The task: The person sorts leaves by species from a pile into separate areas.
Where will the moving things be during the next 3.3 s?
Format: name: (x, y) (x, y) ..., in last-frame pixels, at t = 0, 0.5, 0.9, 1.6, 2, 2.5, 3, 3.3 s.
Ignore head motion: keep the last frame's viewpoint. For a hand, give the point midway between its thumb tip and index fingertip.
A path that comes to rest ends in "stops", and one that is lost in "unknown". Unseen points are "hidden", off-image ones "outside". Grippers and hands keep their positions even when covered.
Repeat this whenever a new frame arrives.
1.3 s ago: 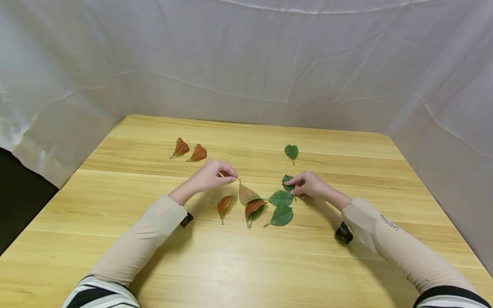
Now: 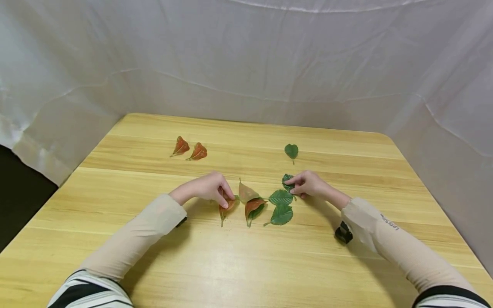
small dark green leaf: (288, 182) (288, 182) (288, 182) (289, 181) (292, 174) (304, 155) (310, 150) (310, 149)
right hand: (289, 188) (289, 188) (289, 188) (291, 186) (296, 176) (310, 158) (316, 152) (315, 151)

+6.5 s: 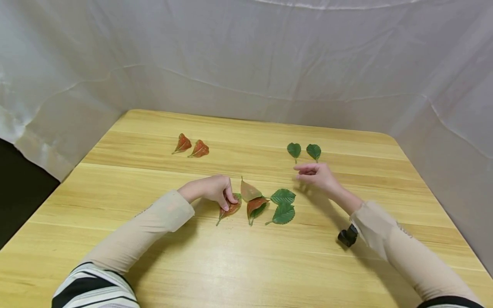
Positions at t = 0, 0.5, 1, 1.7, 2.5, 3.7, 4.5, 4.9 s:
red leaf with pale underside: (249, 191) (249, 191) (249, 191) (249, 191) (249, 191) (251, 193) (247, 175) (245, 170)
left hand: (234, 207) (234, 207) (234, 207) (234, 206) (242, 194) (247, 190) (244, 179) (245, 171)
right hand: (297, 173) (288, 193) (287, 200) stops

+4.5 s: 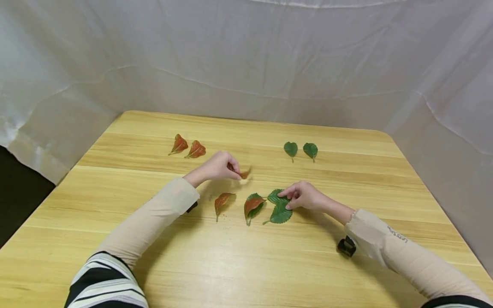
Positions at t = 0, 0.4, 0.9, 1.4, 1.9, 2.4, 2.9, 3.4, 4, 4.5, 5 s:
red leaf with pale underside: (243, 175) (242, 170) (238, 166) (236, 160) (224, 148) (220, 150) (221, 156) stops
left hand: (241, 179) (241, 171) (241, 168) (234, 161) (223, 151) (218, 151) (219, 157) (220, 157) (220, 154) (224, 159) (230, 168)

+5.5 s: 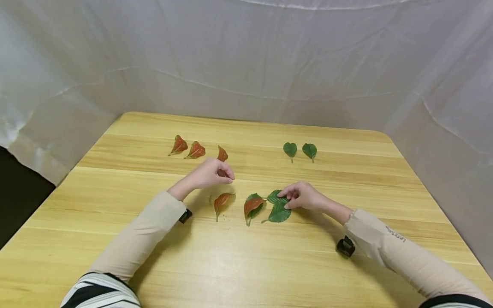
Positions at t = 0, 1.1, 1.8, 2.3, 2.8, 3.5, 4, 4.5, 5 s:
green serrated leaf: (278, 198) (278, 198) (278, 198) (278, 198) (278, 198) (279, 196) (283, 188) (286, 177) (294, 171)
left hand: (234, 181) (230, 203) stops

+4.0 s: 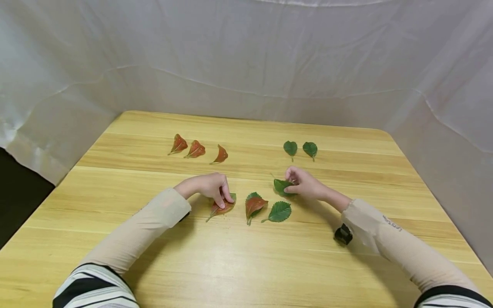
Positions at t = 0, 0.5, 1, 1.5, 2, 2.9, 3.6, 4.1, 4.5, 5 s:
green serrated leaf: (283, 187) (286, 176) (294, 171) (307, 161) (321, 155) (328, 147) stops
right hand: (287, 186) (296, 175) (301, 167) (311, 160) (323, 155) (332, 148) (335, 149) (336, 151) (338, 150) (330, 149)

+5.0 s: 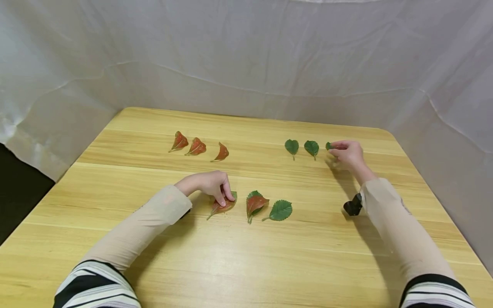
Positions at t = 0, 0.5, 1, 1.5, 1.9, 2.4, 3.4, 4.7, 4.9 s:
left hand: (231, 203) (231, 203) (231, 203) (231, 203) (231, 203) (231, 203) (225, 192) (222, 201) (217, 203)
right hand: (332, 149) (319, 156) (307, 169) (295, 184) (287, 199) (285, 208) stops

